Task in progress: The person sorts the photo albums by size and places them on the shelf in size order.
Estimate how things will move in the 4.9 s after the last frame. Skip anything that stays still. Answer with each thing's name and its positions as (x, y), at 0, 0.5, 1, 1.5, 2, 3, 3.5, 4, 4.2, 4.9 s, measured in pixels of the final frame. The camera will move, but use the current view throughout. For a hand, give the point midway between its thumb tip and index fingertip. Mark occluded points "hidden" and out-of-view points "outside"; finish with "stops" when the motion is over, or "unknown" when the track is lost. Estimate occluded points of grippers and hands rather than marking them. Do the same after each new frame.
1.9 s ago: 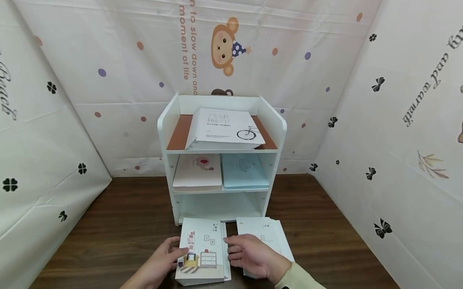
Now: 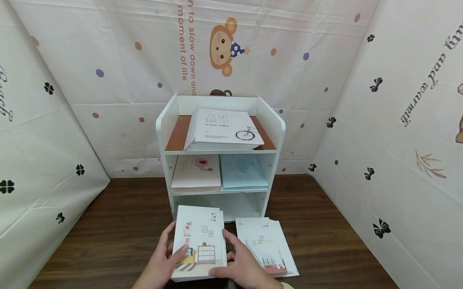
album stack with yellow armchair cover: (200, 240) (201, 237) (204, 235) (205, 234) (205, 235) (203, 228) (200, 226) (198, 225) (198, 224) (197, 216)
left hand: (181, 235) (183, 235) (181, 245) (181, 246) (183, 248) (181, 243) (180, 240) (179, 239) (180, 237) (181, 230)
right hand: (218, 251) (219, 252) (223, 250) (224, 248) (224, 248) (221, 242) (217, 242) (213, 244) (213, 242) (213, 236)

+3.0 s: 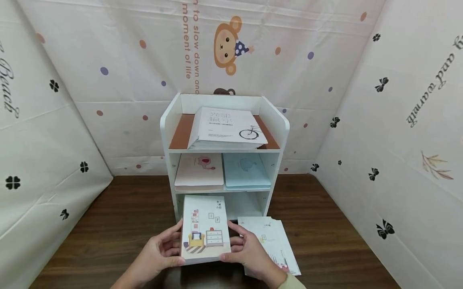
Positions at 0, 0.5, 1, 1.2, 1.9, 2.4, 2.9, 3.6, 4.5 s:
album stack with yellow armchair cover: (205, 226) (202, 225) (200, 223) (201, 222) (200, 215) (200, 210) (198, 208) (198, 207) (198, 203)
left hand: (184, 241) (183, 239) (182, 237) (182, 235) (183, 229) (184, 224) (181, 223) (180, 234) (182, 228)
right hand: (224, 241) (219, 241) (216, 242) (216, 241) (215, 234) (215, 229) (213, 229) (217, 229) (217, 223)

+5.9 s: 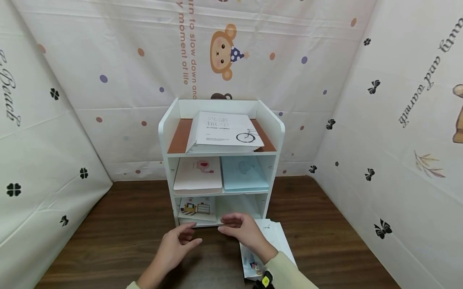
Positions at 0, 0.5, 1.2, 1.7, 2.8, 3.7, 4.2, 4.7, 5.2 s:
album stack with blue tent cover: (270, 243) (270, 243) (270, 243) (270, 243) (265, 246) (265, 243) (261, 242) (256, 240) (249, 237)
left hand: (200, 234) (209, 238) (223, 247) (236, 254) (248, 258) (250, 251) (247, 249) (242, 248) (235, 248)
right hand: (221, 225) (240, 233) (265, 236) (284, 241) (290, 244) (286, 249) (281, 247) (278, 246) (271, 251)

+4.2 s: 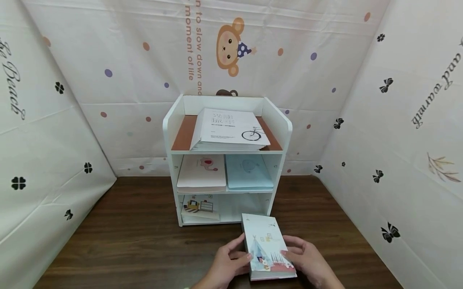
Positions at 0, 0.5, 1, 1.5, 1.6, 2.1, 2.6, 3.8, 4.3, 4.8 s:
album stack with blue tent cover: (266, 245) (262, 243) (255, 239) (251, 236) (250, 235) (246, 231) (248, 225) (248, 212) (248, 209) (244, 209)
left hand: (250, 248) (245, 248) (238, 248) (234, 246) (234, 246) (232, 240) (235, 236) (237, 223) (236, 220) (230, 226)
right hand: (285, 248) (282, 246) (275, 252) (273, 250) (273, 249) (267, 248) (267, 244) (267, 231) stops

